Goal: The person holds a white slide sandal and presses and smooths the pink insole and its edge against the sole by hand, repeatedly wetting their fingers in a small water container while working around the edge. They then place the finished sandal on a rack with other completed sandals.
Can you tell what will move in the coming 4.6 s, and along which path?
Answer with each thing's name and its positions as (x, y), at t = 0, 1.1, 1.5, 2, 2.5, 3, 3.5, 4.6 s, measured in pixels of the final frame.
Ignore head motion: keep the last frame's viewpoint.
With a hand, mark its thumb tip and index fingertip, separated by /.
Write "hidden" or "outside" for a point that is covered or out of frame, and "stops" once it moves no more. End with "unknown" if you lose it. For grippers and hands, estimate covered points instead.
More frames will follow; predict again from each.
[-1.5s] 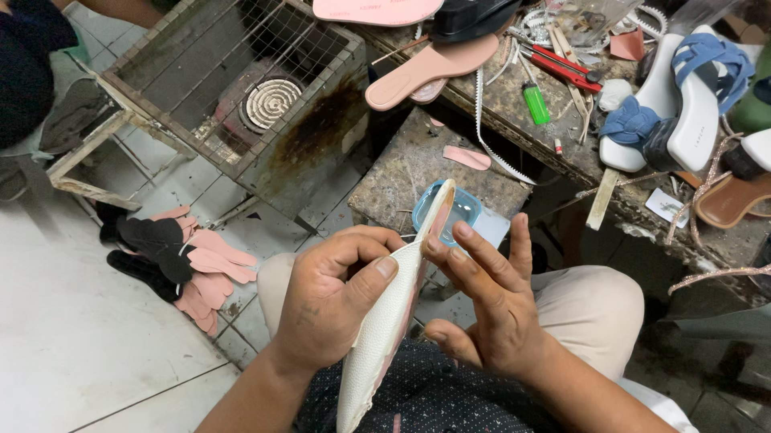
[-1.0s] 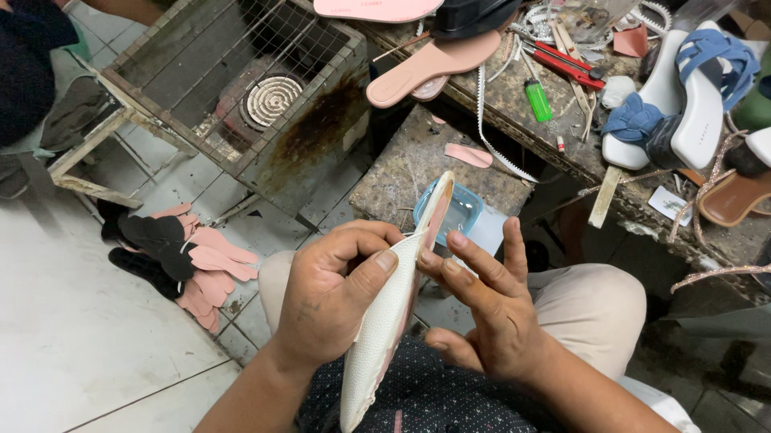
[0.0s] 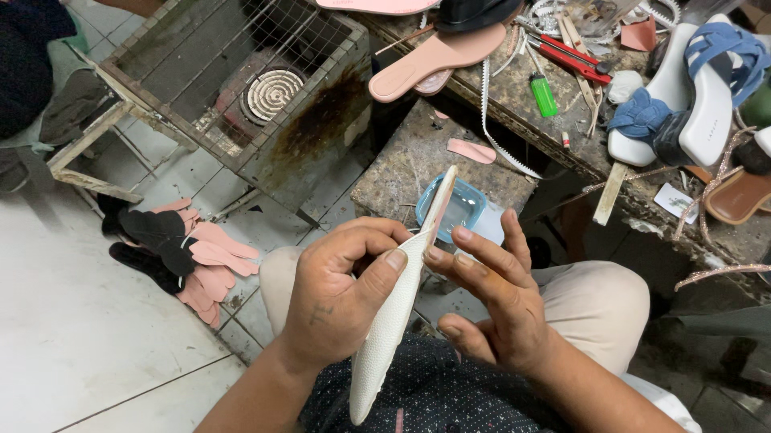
left hand: (399, 259)/(403, 262) (400, 250)/(405, 252) (406, 254)/(406, 256) (412, 259)/(406, 260) (416, 263)/(410, 264) (415, 271)/(409, 271) (410, 266)/(411, 269) (410, 263)/(412, 264)
right hand: (438, 321)/(458, 260) (441, 305)/(465, 267) (438, 306)/(455, 268) (444, 291)/(457, 276) (440, 293)/(450, 280) (441, 293)/(447, 284) (451, 291)/(464, 268) (448, 296)/(453, 280)

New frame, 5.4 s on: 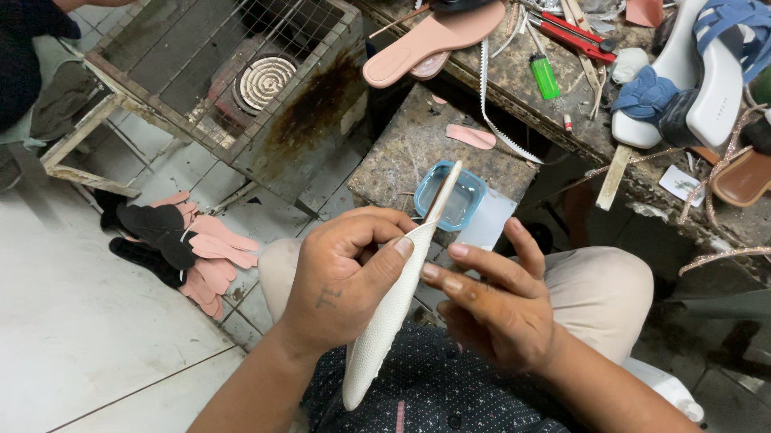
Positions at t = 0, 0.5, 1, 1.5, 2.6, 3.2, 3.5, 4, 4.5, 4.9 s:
white slide sandal with pink underside: (398, 286) (398, 290) (412, 284) (410, 278) (402, 265) (390, 270) (347, 250) (335, 265) (410, 267) (416, 270)
left hand: (408, 246)/(408, 248) (410, 255)/(411, 258) (420, 256)/(414, 257) (417, 252)/(414, 252) (399, 225)/(408, 228) (361, 208)/(382, 203) (293, 221)/(321, 205) (282, 230)/(299, 226) (373, 217)/(388, 220) (392, 228)/(408, 223)
right hand: (446, 298)/(447, 279) (455, 261)/(464, 236) (460, 272)/(472, 224) (465, 277)/(472, 225) (450, 311)/(454, 271) (448, 327)/(431, 249) (448, 234)/(461, 179) (454, 242)/(453, 207) (483, 316)/(462, 232) (463, 335)/(470, 241)

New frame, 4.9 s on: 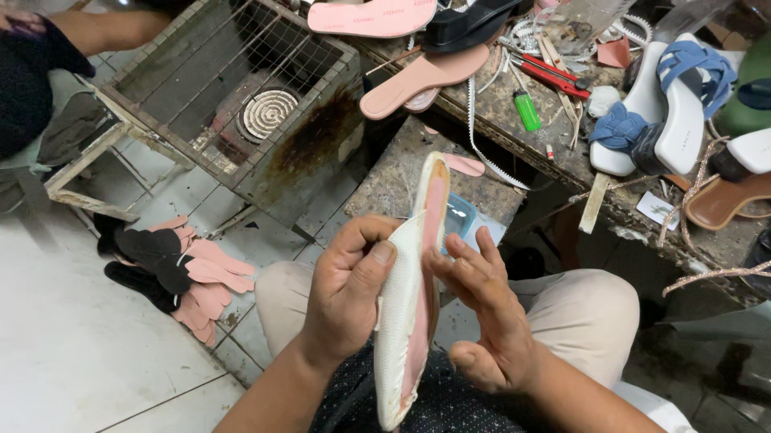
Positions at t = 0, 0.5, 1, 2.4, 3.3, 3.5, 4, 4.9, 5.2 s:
white slide sandal with pink underside: (410, 290) (401, 293) (403, 297) (396, 283) (405, 283) (404, 283) (401, 280) (403, 272) (398, 278)
left hand: (386, 250)/(401, 245) (383, 245)/(373, 228) (387, 253)/(374, 230) (374, 232)/(362, 215) (383, 229)/(375, 212) (387, 229)/(376, 212) (382, 225)/(371, 210) (351, 277)/(374, 246) (402, 321)/(386, 247)
right hand: (455, 355)/(460, 262) (432, 342)/(451, 250) (432, 355)/(445, 280) (413, 382)/(419, 291) (439, 328)/(448, 262) (433, 333)/(440, 266) (428, 362)/(421, 293) (421, 323)/(454, 246) (419, 337)/(446, 251)

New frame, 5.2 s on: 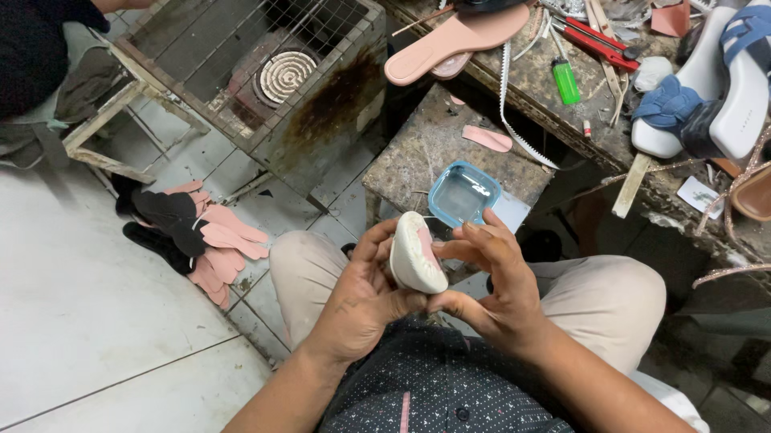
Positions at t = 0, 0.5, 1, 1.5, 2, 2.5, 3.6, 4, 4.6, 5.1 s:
white slide sandal with pink underside: (417, 254) (376, 275) (374, 253) (405, 243) (413, 245) (412, 251) (406, 253) (402, 248) stops
left hand: (419, 298)/(405, 221) (354, 236)/(355, 213) (352, 215)/(355, 191) (379, 211)/(382, 186) (388, 214)/(386, 192) (392, 222)/(391, 197) (390, 216)/(387, 192) (381, 215)/(380, 190) (382, 214)/(379, 192) (377, 208)/(375, 187)
right hand: (434, 314)/(469, 228) (454, 240)/(470, 188) (469, 244)/(472, 208) (499, 347)/(479, 254) (462, 381)/(460, 274) (454, 353)/(472, 274) (444, 345)/(458, 265) (438, 360)/(448, 279) (435, 345)/(450, 264) (436, 359)/(443, 279)

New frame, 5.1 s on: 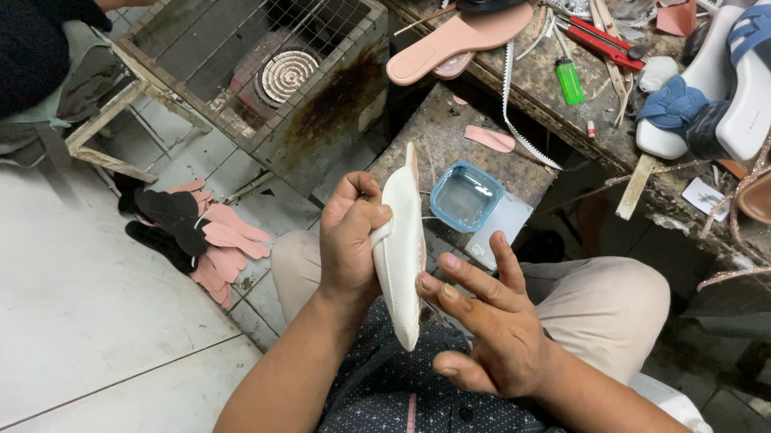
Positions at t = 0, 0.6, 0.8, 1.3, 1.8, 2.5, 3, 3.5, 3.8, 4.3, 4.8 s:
white slide sandal with pink underside: (400, 249) (400, 252) (398, 252) (395, 249) (393, 249) (409, 259) (385, 261) (383, 258) (389, 249) (413, 250) (414, 255)
left hand: (378, 209)/(377, 188) (379, 212)/(378, 193) (378, 212)/(377, 193) (373, 208)/(372, 190) (367, 209)/(367, 193) (405, 283)/(405, 253) (370, 269)/(369, 263) (364, 270)/(366, 262) (381, 268)/(374, 256) (401, 268)/(398, 258) (407, 276)/(401, 266)
right hand: (437, 362)/(444, 281) (435, 345)/(442, 265) (434, 347)/(443, 268) (436, 358)/(442, 283) (415, 330)/(440, 294) (428, 307)/(445, 246) (464, 236)/(475, 190) (474, 241)/(476, 211) (479, 238)/(487, 207) (487, 359)/(464, 255) (475, 376)/(474, 257)

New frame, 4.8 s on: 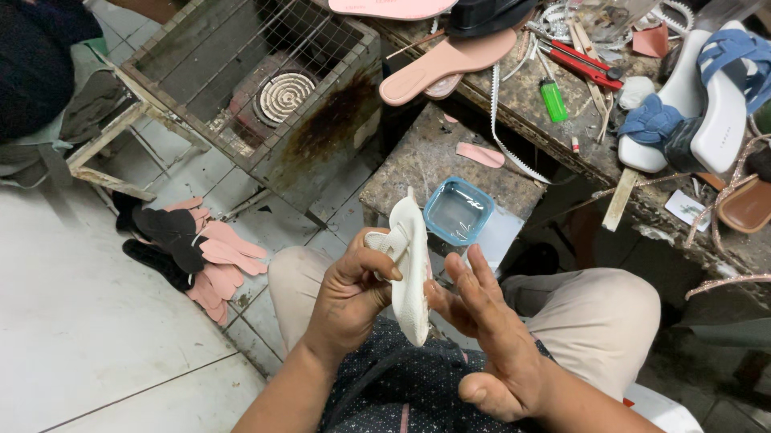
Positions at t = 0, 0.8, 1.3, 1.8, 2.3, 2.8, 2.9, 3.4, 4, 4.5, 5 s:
right hand: (469, 388)/(466, 269) (466, 355)/(474, 271) (460, 356)/(463, 269) (458, 362)/(462, 276) (448, 369)/(455, 294) (453, 339)/(467, 268) (453, 343)/(464, 271) (451, 353)/(459, 282) (440, 356)/(449, 289) (448, 329)/(466, 266) (450, 329)/(467, 273)

